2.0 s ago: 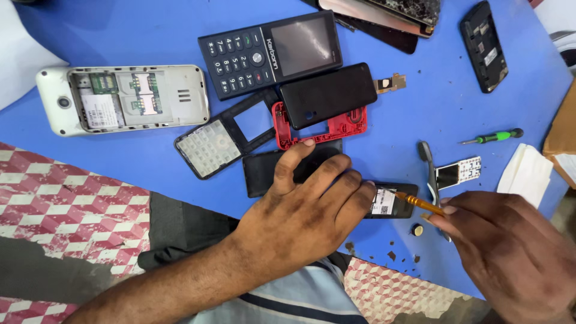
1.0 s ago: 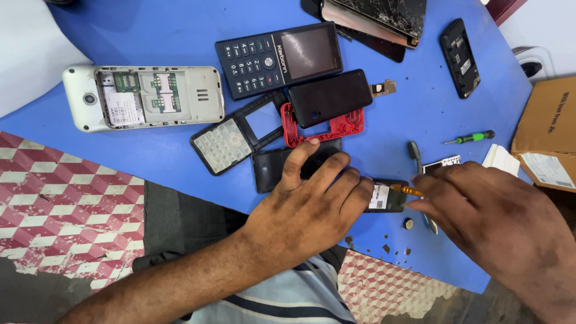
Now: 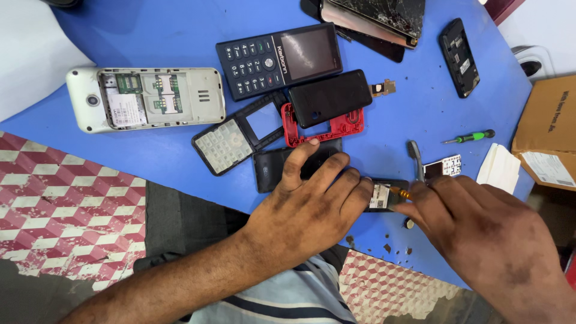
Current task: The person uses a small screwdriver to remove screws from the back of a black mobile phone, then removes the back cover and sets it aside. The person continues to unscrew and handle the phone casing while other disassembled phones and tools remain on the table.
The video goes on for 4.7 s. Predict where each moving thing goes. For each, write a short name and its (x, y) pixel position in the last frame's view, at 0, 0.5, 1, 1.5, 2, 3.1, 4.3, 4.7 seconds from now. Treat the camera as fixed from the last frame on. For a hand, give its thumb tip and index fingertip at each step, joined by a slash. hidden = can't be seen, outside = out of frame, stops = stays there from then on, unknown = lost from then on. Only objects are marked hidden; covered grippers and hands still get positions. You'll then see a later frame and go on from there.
small orange screwdriver: (404, 193) (397, 189) (402, 189) (403, 191) (405, 187) hidden (418, 179) (405, 173)
left hand: (356, 201)/(357, 186) (357, 200)/(360, 183) (357, 201)/(361, 185) (355, 205)/(358, 187) (355, 203)/(357, 188) (350, 195)/(351, 190) stops
right hand: (412, 216)/(432, 207) (431, 221)/(418, 205) (413, 211)/(425, 203) (417, 209)/(419, 200) (410, 207)/(433, 204) (429, 208)/(408, 188) (403, 191)/(410, 174) (419, 188)/(409, 175)

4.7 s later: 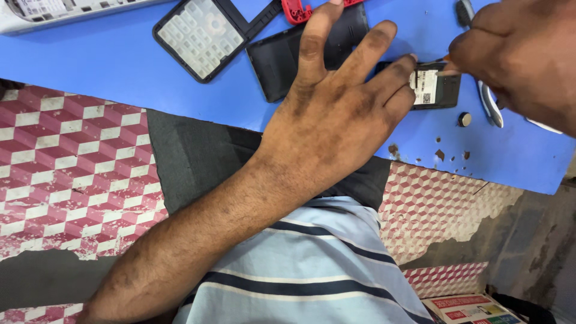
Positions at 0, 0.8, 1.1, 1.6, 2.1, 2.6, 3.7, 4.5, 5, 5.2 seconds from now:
small orange screwdriver: (447, 59) (454, 64) (457, 65) (498, 110) (538, 155) (497, 166) (456, 142) (455, 118) (460, 123) (466, 127)
left hand: (371, 98)/(374, 92) (373, 100)/(377, 94) (375, 103)/(380, 92) (378, 103)/(385, 93) (387, 108)/(400, 88) (394, 121)/(414, 55) (392, 67)/(396, 38) (384, 77)/(385, 55) (389, 75)/(386, 58) (393, 73)/(388, 56)
right hand: (469, 76)/(453, 60) (471, 82)/(458, 61) (446, 83)/(461, 70) (480, 95)/(459, 76) (498, 163)/(505, 148) (488, 152)/(489, 144) (471, 134)/(441, 139) (501, 97)/(433, 102) (455, 122)/(465, 117) (457, 126)/(462, 126)

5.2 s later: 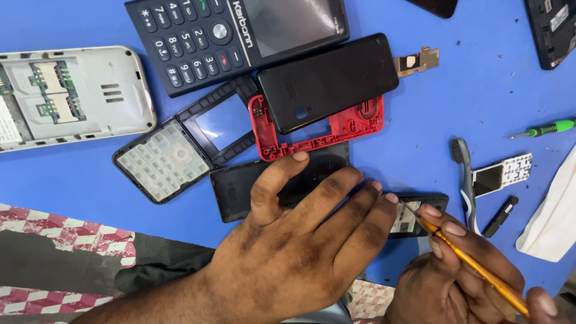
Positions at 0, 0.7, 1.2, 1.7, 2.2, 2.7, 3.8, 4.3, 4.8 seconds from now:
small orange screwdriver: (464, 257) (469, 250) (484, 227) (486, 221) (490, 225) (496, 234) (513, 242) (531, 274) (522, 269)
left hand: (378, 227)/(378, 205) (380, 225)/(379, 201) (370, 226)/(381, 203) (374, 230)/(388, 206) (371, 241)/(398, 211) (378, 246)/(411, 215) (387, 253)/(407, 225) (381, 243)/(385, 229) (382, 251)/(392, 233)
right hand: (455, 253)/(461, 253) (452, 222)/(459, 227) (484, 218)/(468, 220) (472, 217)/(484, 226) (470, 219)/(524, 233) (462, 216)/(565, 245) (473, 219)/outside (468, 240)/outside (472, 240)/outside

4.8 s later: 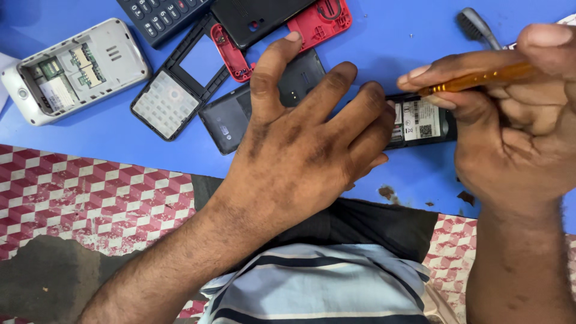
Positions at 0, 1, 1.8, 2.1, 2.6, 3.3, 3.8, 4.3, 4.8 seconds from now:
small orange screwdriver: (470, 81) (464, 87) (474, 70) (457, 90) (467, 76) (473, 77) (465, 82) (465, 82) (460, 94)
left hand: (367, 147)/(362, 121) (379, 164)/(376, 118) (379, 161)/(376, 113) (379, 159)/(375, 115) (380, 157)/(368, 116) (373, 157)/(367, 122) (377, 163)/(372, 121) (377, 165)/(373, 120) (375, 164)/(370, 124)
right hand: (431, 89)/(520, 35) (414, 107)/(506, 55) (442, 73)/outside (416, 90)/(498, 44) (431, 88)/(508, 41) (422, 96)/(497, 52) (436, 83)/(502, 38) (434, 85)/(497, 45) (418, 89)/(469, 56)

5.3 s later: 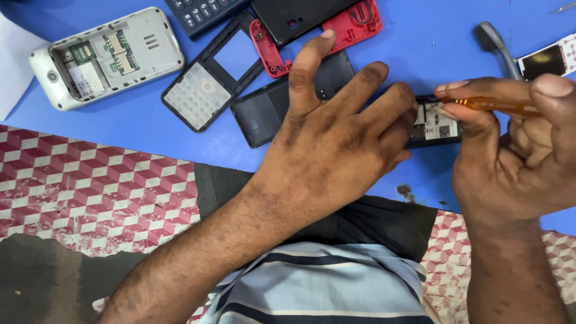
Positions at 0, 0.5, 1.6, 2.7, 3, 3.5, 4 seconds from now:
small orange screwdriver: (488, 104) (490, 97) (471, 89) (463, 82) (456, 87) (440, 87) (509, 87)
left hand: (396, 154)/(384, 126) (381, 124)/(369, 130) (360, 111)/(346, 123) (348, 106)/(339, 124) (353, 105)/(340, 120) (365, 109)/(353, 113) (367, 125)/(381, 90)
right hand: (454, 97)/(524, 67) (466, 96)/(526, 66) (476, 108)/(496, 104) (468, 98)/(490, 96) (474, 98)/(474, 82) (448, 102)/(445, 79) (490, 97)/(484, 71)

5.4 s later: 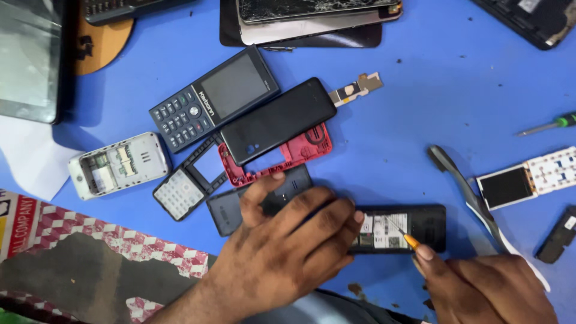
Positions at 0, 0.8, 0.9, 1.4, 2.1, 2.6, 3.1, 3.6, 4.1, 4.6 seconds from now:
small orange screwdriver: (414, 243) (407, 270) (407, 270) (405, 274) (485, 263) (562, 256) (559, 245) (542, 242) (509, 255) (388, 241)
left hand: (347, 254)/(351, 225) (337, 223)/(349, 206) (336, 234)/(345, 207) (335, 208)/(341, 204) (339, 218)/(347, 201) (351, 262)/(335, 198) (365, 240)/(361, 217) (365, 234)/(356, 236) (347, 245)/(341, 205) (333, 225)/(331, 183)
right hand: (431, 271)/(425, 257) (419, 281)/(413, 268) (419, 281)/(413, 267) (419, 283)/(414, 268) (468, 274)/(477, 259) (532, 288)/(550, 266) (539, 277)/(548, 255) (512, 290)/(537, 241) (485, 287)/(493, 239) (381, 257)/(381, 241)

